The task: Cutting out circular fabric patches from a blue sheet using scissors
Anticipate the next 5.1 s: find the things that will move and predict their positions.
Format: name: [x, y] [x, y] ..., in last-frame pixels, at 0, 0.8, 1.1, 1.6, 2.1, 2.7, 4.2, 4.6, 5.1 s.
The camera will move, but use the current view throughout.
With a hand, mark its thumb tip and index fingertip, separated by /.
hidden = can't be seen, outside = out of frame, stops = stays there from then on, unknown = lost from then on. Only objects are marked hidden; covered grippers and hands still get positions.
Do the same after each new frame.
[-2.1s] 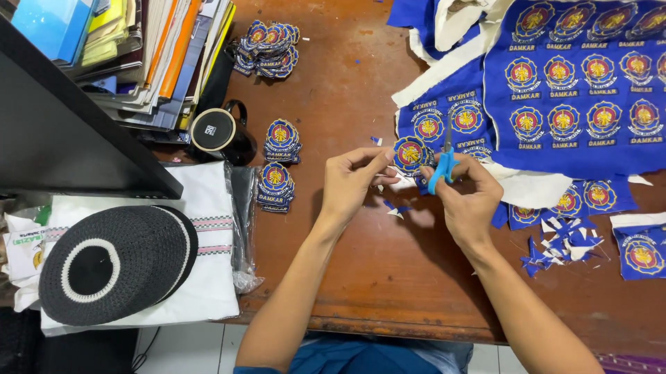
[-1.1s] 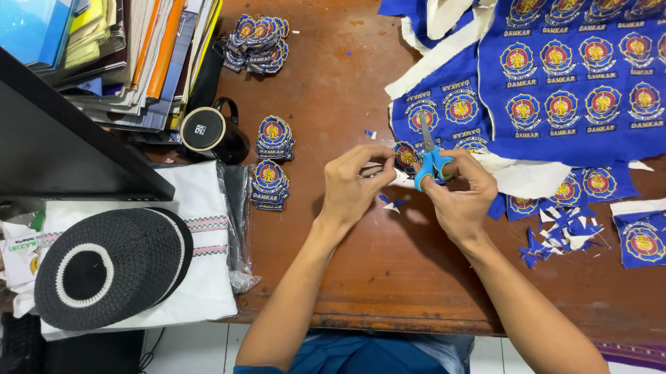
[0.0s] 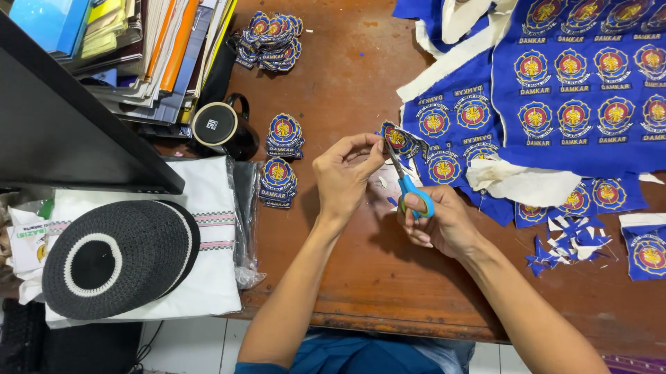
blue-handled scissors: [406, 182] [407, 181] [406, 181] [406, 181] [407, 181] [426, 174] [415, 181] stops
left hand: [382, 146]/[377, 139] [383, 145]/[381, 139] [383, 146]/[380, 139] [381, 145]/[379, 140] [380, 145]/[378, 141] [380, 146]/[377, 139] [379, 144]/[374, 133] [386, 145]/[385, 130] [390, 150]/[387, 129]
right hand: [406, 194]/[408, 223] [409, 192]/[406, 220] [407, 194]/[407, 221] [410, 192]/[408, 222] [408, 193]/[412, 222] [406, 194]/[423, 203] [407, 207]/[411, 221] [415, 205]/[409, 226] [424, 198]/[409, 228]

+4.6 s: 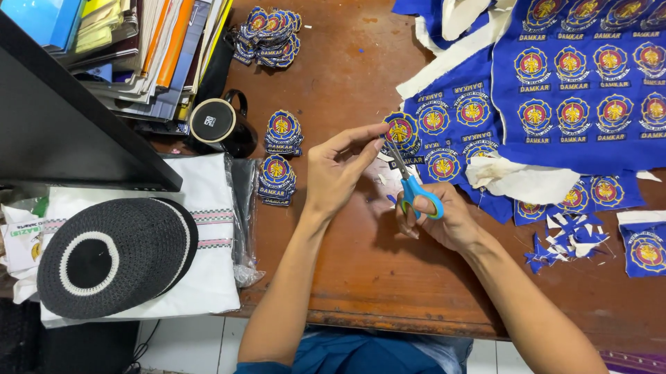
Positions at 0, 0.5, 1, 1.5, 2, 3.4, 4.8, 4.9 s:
blue-handled scissors: [409, 181] [411, 179] [416, 181] [459, 155] [456, 156] [451, 161] [412, 180] [412, 180]
round embroidered DAMKAR patch: [402, 135] [405, 136] [401, 132] [429, 149] [427, 151] [416, 155] [389, 141] [389, 141]
left hand: [386, 141]/[386, 126] [391, 147]/[388, 125] [389, 147]/[382, 124] [419, 164]/[415, 147] [415, 163]/[416, 161] [411, 168]/[406, 163] [385, 149]/[380, 142] [384, 149]/[379, 143]
right hand: [415, 202]/[408, 223] [424, 195]/[409, 225] [417, 210]/[409, 218] [438, 172]/[460, 187] [436, 172]/[457, 186] [435, 176]/[454, 189] [412, 202]/[421, 220] [412, 201]/[421, 218]

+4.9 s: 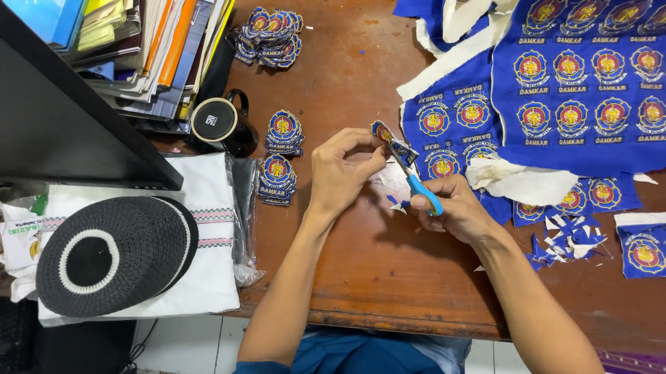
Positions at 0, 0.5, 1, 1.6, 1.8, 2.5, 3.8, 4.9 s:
blue-handled scissors: [413, 180] [411, 179] [410, 178] [427, 173] [448, 152] [466, 145] [457, 153] [452, 155]
round embroidered DAMKAR patch: [391, 140] [390, 140] [390, 140] [386, 133] [406, 150] [425, 146] stops
left hand: [386, 149]/[381, 142] [384, 149]/[381, 143] [384, 148]/[380, 144] [380, 148]/[376, 141] [398, 166]/[394, 158] [398, 197]/[405, 181] [409, 160]/[410, 155] [406, 161]/[411, 159]
right hand: [414, 200]/[422, 218] [411, 200]/[424, 217] [409, 202]/[429, 217] [415, 194]/[433, 206] [426, 170]/[443, 180] [445, 164]/[463, 178] [433, 164]/[450, 184] [430, 169]/[449, 185]

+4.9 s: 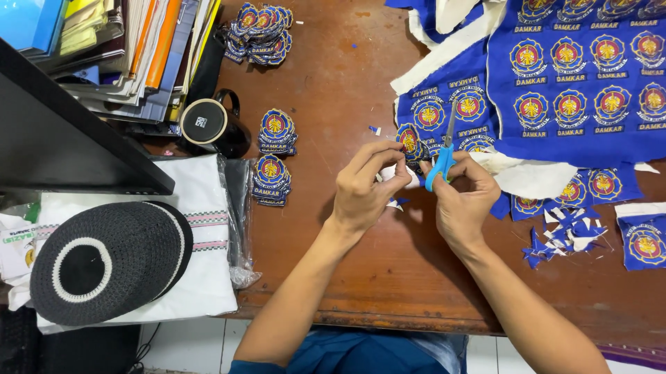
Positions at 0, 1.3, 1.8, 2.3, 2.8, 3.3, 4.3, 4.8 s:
blue-handled scissors: [445, 151] [407, 177] [407, 175] [407, 174] [409, 174] [446, 148] stops
round embroidered DAMKAR patch: [411, 144] [379, 132] [377, 130] [381, 128] [378, 125] [401, 150] [419, 148] [420, 147]
left hand: [398, 159]/[402, 157] [374, 146]/[372, 140] [375, 147]/[371, 141] [374, 144]/[372, 139] [372, 136]/[374, 134] [392, 166]/[392, 159] [405, 167]/[394, 141] [409, 162]/[410, 158]
right hand: [424, 166]/[443, 181] [409, 194]/[416, 217] [410, 194]/[418, 216] [407, 193]/[417, 213] [414, 190]/[418, 215] [419, 167]/[449, 179] [433, 165]/[454, 180] [431, 168]/[451, 181]

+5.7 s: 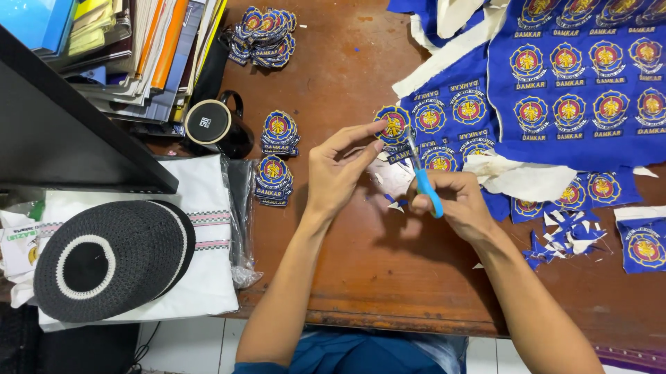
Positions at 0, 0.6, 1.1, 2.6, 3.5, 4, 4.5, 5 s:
blue-handled scissors: [421, 175] [408, 181] [408, 181] [403, 176] [400, 174] [399, 174] [436, 163] [448, 147]
round embroidered DAMKAR patch: [393, 130] [391, 129] [394, 131] [387, 124] [384, 123] [383, 123] [396, 132] [422, 146]
left hand: [382, 143]/[380, 125] [378, 146]/[375, 122] [378, 147]/[378, 125] [377, 144]/[371, 119] [380, 142]/[369, 118] [378, 142]/[367, 119] [387, 150]/[377, 127] [411, 162]/[416, 148]
right hand: [411, 201]/[422, 210] [414, 202]/[407, 220] [416, 202]/[409, 221] [411, 196]/[402, 217] [405, 192]/[402, 215] [401, 193]/[402, 215] [413, 176]/[433, 188] [430, 166]/[451, 181]

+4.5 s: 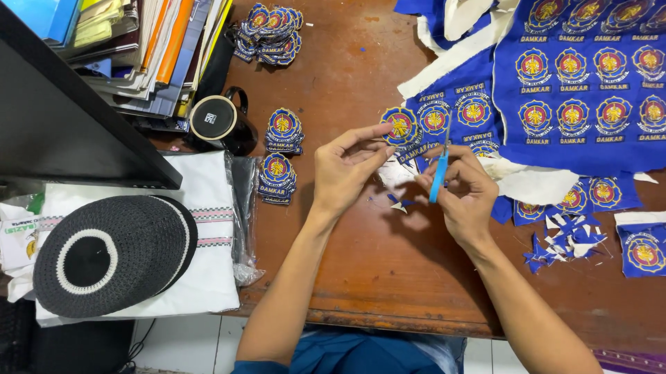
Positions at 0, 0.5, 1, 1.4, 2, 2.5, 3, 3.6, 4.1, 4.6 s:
blue-handled scissors: [442, 163] [454, 148] [449, 151] [447, 152] [447, 152] [447, 151] [449, 152] [410, 178] stops
round embroidered DAMKAR patch: [403, 132] [428, 147] [427, 149] [424, 150] [425, 152] [425, 151] [410, 147] [383, 128] stops
left hand: [394, 150]/[384, 126] [418, 162]/[424, 148] [419, 170]/[424, 164] [416, 166]/[420, 163] [417, 168]/[423, 165] [416, 166]/[418, 166] [407, 169]/[406, 161] [384, 144]/[380, 137] stops
right hand: [419, 176]/[439, 188] [435, 166]/[456, 182] [434, 173]/[450, 180] [437, 174]/[454, 182] [436, 174]/[454, 182] [434, 174]/[451, 181] [428, 166]/[449, 180] [408, 200]/[415, 216] stops

